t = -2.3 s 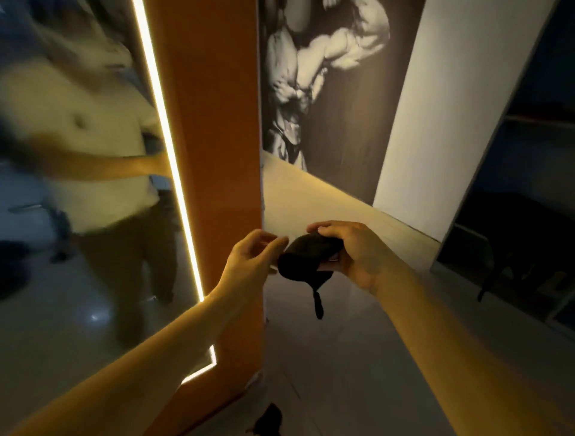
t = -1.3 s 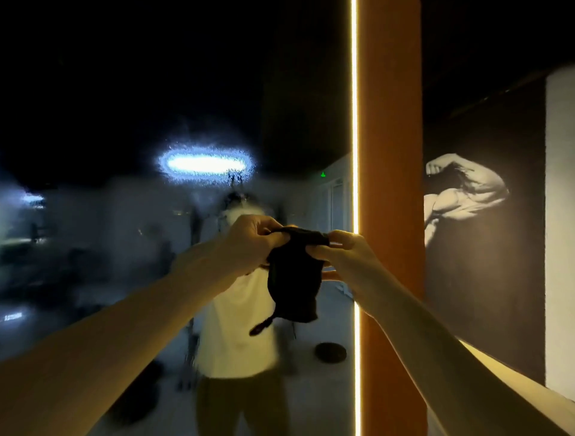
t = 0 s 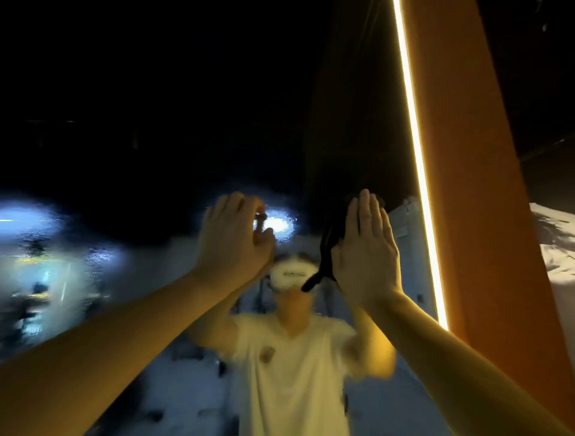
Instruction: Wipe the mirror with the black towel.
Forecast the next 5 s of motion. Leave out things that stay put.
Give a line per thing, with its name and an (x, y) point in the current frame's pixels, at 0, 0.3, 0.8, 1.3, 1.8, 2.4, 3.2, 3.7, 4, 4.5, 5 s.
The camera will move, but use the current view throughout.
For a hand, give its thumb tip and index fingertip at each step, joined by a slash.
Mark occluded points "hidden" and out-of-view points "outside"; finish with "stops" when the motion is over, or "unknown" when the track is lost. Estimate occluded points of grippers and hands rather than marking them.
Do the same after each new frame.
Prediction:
black towel: (346, 236) (239, 231) (377, 233) (255, 252) (379, 287) (266, 327) (405, 393) (214, 432) outside outside outside
left hand: (266, 228)/(258, 216) (214, 250)/(209, 235) (262, 259)/(238, 222) (220, 274)/(212, 234) (260, 313)/(227, 272) (212, 360)/(210, 311) (257, 409)/(220, 354) outside/(188, 402) outside/(204, 432) outside/(203, 432) outside
right hand: (342, 238)/(358, 205) (237, 232)/(248, 190) (372, 232)/(393, 199) (244, 260)/(266, 219) (379, 289)/(390, 253) (249, 338)/(272, 294) (401, 399)/(427, 364) outside/(220, 398) outside/(309, 429) outside outside

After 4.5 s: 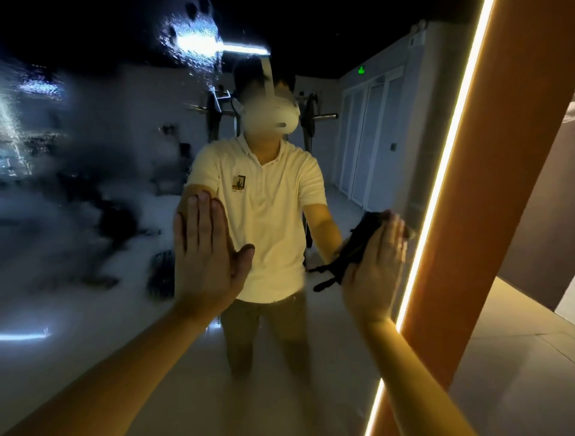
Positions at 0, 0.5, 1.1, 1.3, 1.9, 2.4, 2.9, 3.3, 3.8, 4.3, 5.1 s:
black towel: (368, 238) (243, 274) (375, 276) (346, 273) (383, 306) (259, 304) (296, 213) (227, 242) (233, 40) outside outside
left hand: (247, 242)/(209, 199) (236, 292)/(201, 248) (243, 290)/(205, 249) (234, 297)/(204, 250) (235, 298)/(205, 251) (196, 309)/(171, 262) (179, 299)/(142, 225) (168, 281)/(141, 218) (149, 118)/(113, 46) (136, 52)/outside outside
right hand: (360, 250)/(389, 220) (244, 293)/(245, 253) (382, 281)/(400, 255) (344, 277)/(358, 253) (385, 312)/(391, 291) (252, 320)/(262, 288) (284, 237)/(303, 190) (225, 275)/(208, 231) (234, 74)/(217, 1) (176, 34)/outside outside

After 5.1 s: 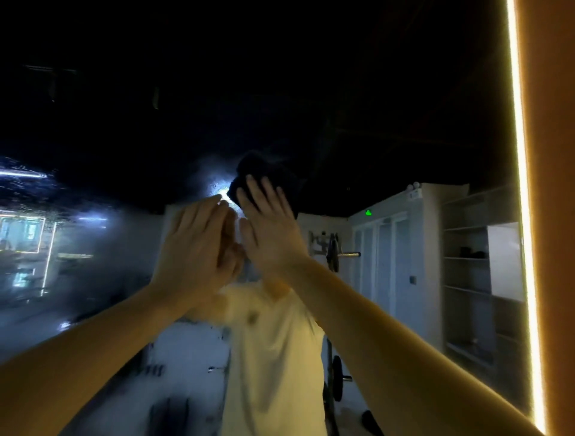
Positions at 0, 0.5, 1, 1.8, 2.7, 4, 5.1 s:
black towel: (259, 183) (373, 193) (269, 179) (309, 222) (363, 252) (289, 289) (310, 335)
left hand: (234, 240)/(226, 211) (247, 256)/(222, 209) (245, 257)/(223, 210) (236, 262)/(215, 214) (229, 308)/(199, 263) (225, 313)/(200, 265) (195, 379)/(195, 327)
right hand: (242, 217)/(243, 191) (364, 203)/(370, 179) (268, 197)/(280, 159) (305, 235)/(323, 196) (366, 260)/(382, 233) (282, 295)/(302, 262) (307, 344)/(329, 312)

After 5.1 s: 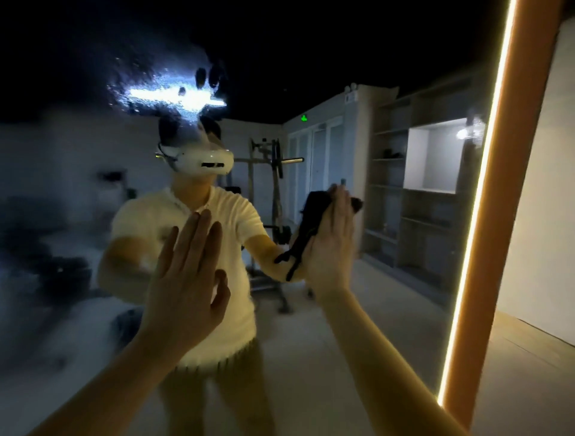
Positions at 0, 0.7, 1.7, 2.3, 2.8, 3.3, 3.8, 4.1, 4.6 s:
black towel: (319, 218) (357, 271) (324, 306) (321, 325) (230, 337) (287, 297) (214, 240) (229, 159) (198, 105)
left hand: (221, 268)/(210, 222) (227, 308)/(206, 265) (219, 347)/(203, 297) (208, 348)/(200, 298) (208, 352)/(200, 300) (190, 337)/(186, 285) (160, 268)/(136, 218) (155, 264)/(138, 217) (134, 149)/(100, 86)
right hand: (316, 226)/(338, 194) (356, 282)/(364, 259) (315, 338)/(325, 303) (316, 362)/(323, 327) (222, 379)/(211, 349) (273, 325)/(283, 292) (218, 273)/(203, 239) (225, 186)/(220, 145) (207, 141)/(185, 93)

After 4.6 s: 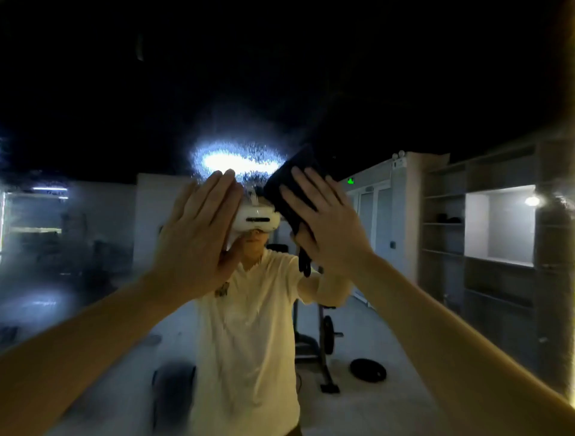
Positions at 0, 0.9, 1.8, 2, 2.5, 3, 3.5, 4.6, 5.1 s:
black towel: (296, 193) (266, 123) (280, 164) (207, 172) (295, 213) (248, 240) (199, 283) (164, 331) (347, 318)
left hand: (250, 231)/(232, 183) (208, 194)/(185, 137) (183, 201)/(149, 141) (141, 201)/(124, 148) (177, 257)/(146, 206) (151, 257)/(127, 210) (132, 306)/(117, 257) (120, 352)/(107, 302) (169, 357)/(131, 305)
right hand: (301, 222)/(287, 184) (250, 137)/(265, 98) (259, 181)/(279, 146) (188, 202)/(197, 160) (288, 238)/(290, 196) (228, 263)/(244, 223) (199, 313)/(186, 275) (167, 369)/(144, 329) (332, 336)/(355, 302)

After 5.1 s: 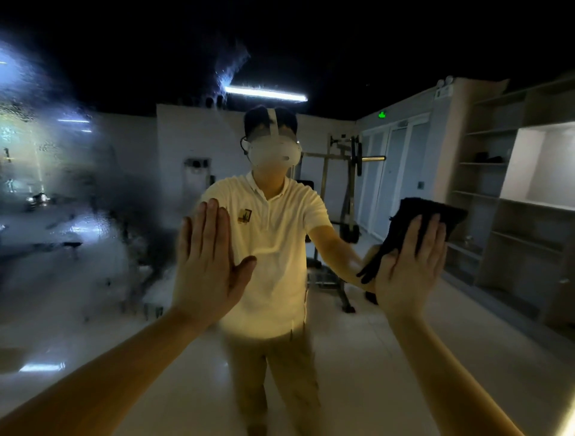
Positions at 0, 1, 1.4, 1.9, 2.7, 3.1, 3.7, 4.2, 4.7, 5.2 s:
black towel: (415, 232) (369, 301) (295, 317) (311, 334) (255, 304) (357, 218) (243, 179) (243, 74) (344, 48) outside
left hand: (250, 256)/(217, 209) (254, 316)/(215, 272) (246, 327)/(212, 278) (237, 362)/(198, 307) (199, 339)/(178, 282) (229, 299)/(191, 238) (172, 173)/(146, 116) (170, 147)/(142, 87) (131, 71)/outside (65, 58)/outside
right hand: (399, 247)/(424, 218) (357, 327)/(369, 293) (283, 346)/(287, 314) (305, 362)/(305, 337) (255, 333)/(244, 302) (339, 237)/(355, 203) (238, 211)/(232, 173) (221, 103)/(237, 47) (320, 60)/(351, 19) (99, 33)/outside

